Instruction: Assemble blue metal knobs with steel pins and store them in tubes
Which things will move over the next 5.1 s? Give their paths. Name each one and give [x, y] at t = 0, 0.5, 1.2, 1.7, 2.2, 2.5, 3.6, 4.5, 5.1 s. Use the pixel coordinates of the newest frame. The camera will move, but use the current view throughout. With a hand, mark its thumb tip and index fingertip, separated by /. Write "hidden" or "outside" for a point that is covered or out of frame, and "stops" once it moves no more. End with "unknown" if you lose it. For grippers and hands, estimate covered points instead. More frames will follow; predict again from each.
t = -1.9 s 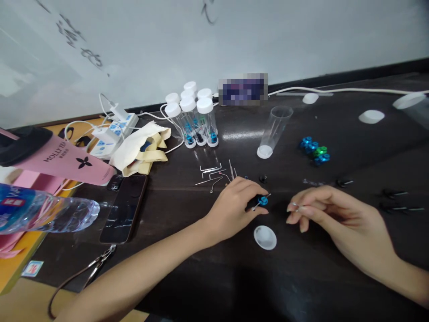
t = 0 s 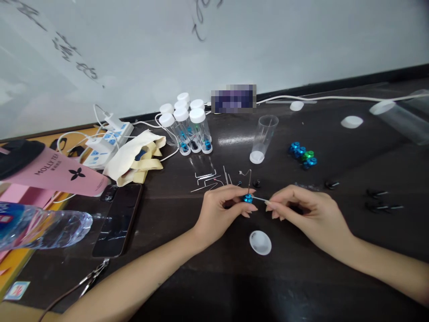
left hand: [257, 206]/[257, 193] [256, 206]/[258, 201] [260, 212]/[260, 206] [261, 212]/[261, 205] [261, 213]/[259, 208] [260, 211]/[261, 208] [257, 207]/[256, 203] [261, 213]/[257, 205] [258, 209]/[253, 209]
right hand: [271, 205]/[272, 209] [271, 208]/[273, 213] [278, 210]/[271, 211] [278, 213]/[269, 213] [275, 212]/[270, 214] [271, 209]/[273, 216] [281, 210]/[264, 204] [279, 210]/[261, 205] [282, 220]/[264, 213]

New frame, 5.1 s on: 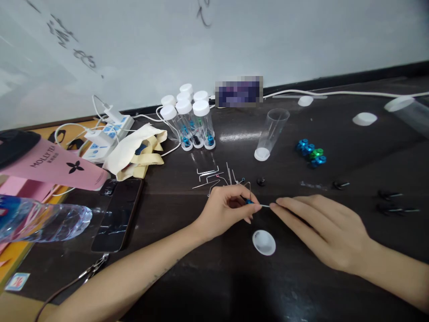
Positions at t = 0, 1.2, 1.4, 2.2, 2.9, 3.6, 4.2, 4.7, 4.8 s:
blue metal knob with bent steel pin: [249, 201] [254, 208] [255, 209] [255, 204] [255, 196] [254, 203] [256, 202] [254, 204] [253, 205]
left hand: [264, 208]/[258, 208] [269, 222]/[259, 214] [268, 223]/[261, 215] [266, 216]/[261, 205] [260, 201]/[262, 194] [269, 217]/[259, 204] [266, 212]/[262, 202] [268, 214]/[266, 209] [268, 213]/[266, 210]
right hand: [289, 220]/[269, 212] [283, 213]/[272, 212] [281, 212]/[272, 214] [278, 206]/[274, 212] [283, 203]/[276, 205] [282, 211]/[272, 210] [286, 213]/[272, 209] [278, 208]/[269, 212] [276, 209]/[269, 212]

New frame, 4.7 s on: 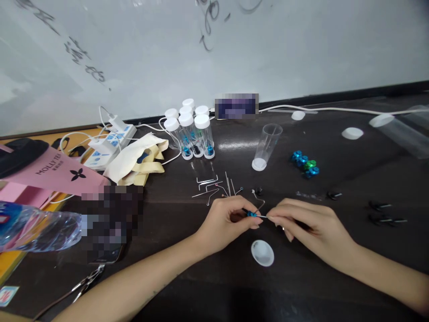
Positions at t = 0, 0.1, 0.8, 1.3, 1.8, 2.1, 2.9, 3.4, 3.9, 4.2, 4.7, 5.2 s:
blue metal knob with bent steel pin: [252, 214] [251, 214] [250, 211] [245, 206] [247, 209] [246, 207] [246, 210] [248, 213] [246, 212] stops
small steel hex key: [263, 216] [262, 217] [263, 214] [261, 208] [262, 210] [262, 211] [265, 215] [263, 216] [263, 214] stops
left hand: [266, 224]/[263, 218] [265, 222]/[263, 220] [263, 219]/[260, 214] [259, 211]/[256, 211] [261, 218]/[258, 212] [259, 213]/[257, 211] [261, 217]/[260, 215] [263, 221]/[261, 217] [261, 218]/[259, 217] [259, 214]/[255, 212] [262, 220]/[258, 214] [261, 218]/[257, 214]
right hand: [275, 218]/[267, 221] [273, 219]/[267, 221] [286, 219]/[271, 218] [278, 214]/[268, 208] [279, 213]/[269, 213] [276, 215]/[266, 212] [286, 217]/[267, 213] [282, 220]/[267, 217] [276, 222]/[264, 211] [286, 220]/[267, 209] [289, 221]/[268, 212] [285, 220]/[265, 212]

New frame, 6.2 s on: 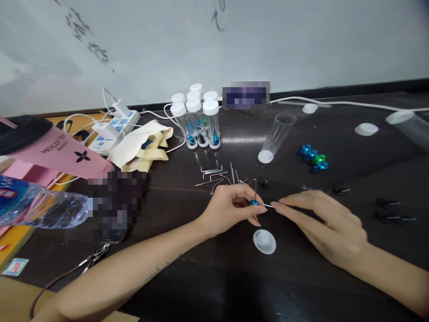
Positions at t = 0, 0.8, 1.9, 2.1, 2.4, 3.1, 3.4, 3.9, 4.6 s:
right hand: [290, 210]/[277, 208] [294, 215]/[277, 211] [286, 212]/[275, 211] [285, 213]/[270, 211] [279, 213]/[269, 200] [289, 208]/[272, 200] [286, 207]/[276, 204] [292, 213]/[274, 207] [279, 216]/[271, 203]

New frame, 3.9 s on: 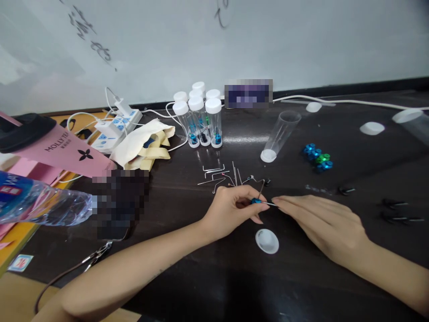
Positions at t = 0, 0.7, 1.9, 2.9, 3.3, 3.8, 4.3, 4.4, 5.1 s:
blue metal knob with bent steel pin: [257, 200] [255, 200] [256, 201] [261, 200] [262, 199] [251, 187] [252, 182] [252, 183] [255, 186]
small steel hex key: [271, 204] [277, 205] [271, 205] [273, 204] [271, 205] [274, 226] [268, 235] stops
left hand: [273, 210]/[267, 205] [271, 207]/[268, 207] [275, 211]/[267, 209] [270, 207]/[271, 192] [271, 207]/[274, 195] [253, 181]/[264, 183] [259, 187]/[266, 177] [258, 186]/[265, 175] [263, 194]/[265, 183]
right hand: [295, 212]/[277, 206] [282, 215]/[274, 203] [289, 210]/[277, 206] [288, 212]/[277, 213] [288, 213]/[279, 218] [284, 229]/[274, 228] [281, 237]/[276, 239] [283, 241]/[279, 242] [283, 245]/[276, 243]

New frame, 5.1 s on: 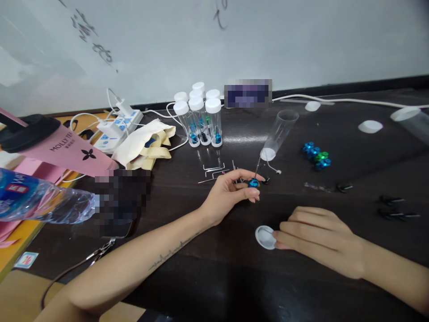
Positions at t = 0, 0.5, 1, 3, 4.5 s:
blue metal knob with bent steel pin: [254, 183] [254, 184] [258, 189] [260, 200] [255, 185]
small steel hex key: [269, 233] [272, 234] [270, 237] [275, 247] [275, 247]
black knob with pin: [343, 188] [343, 188] [343, 188] hidden [272, 182]
left hand: [262, 191]/[264, 180] [257, 183]/[265, 176] [264, 192]/[263, 188] [274, 218]/[263, 202] [259, 190]/[254, 182]
right hand: [282, 240]/[275, 239] [290, 245]/[278, 243] [280, 257]/[272, 254] [301, 200]/[286, 196] [276, 191]/[263, 177]

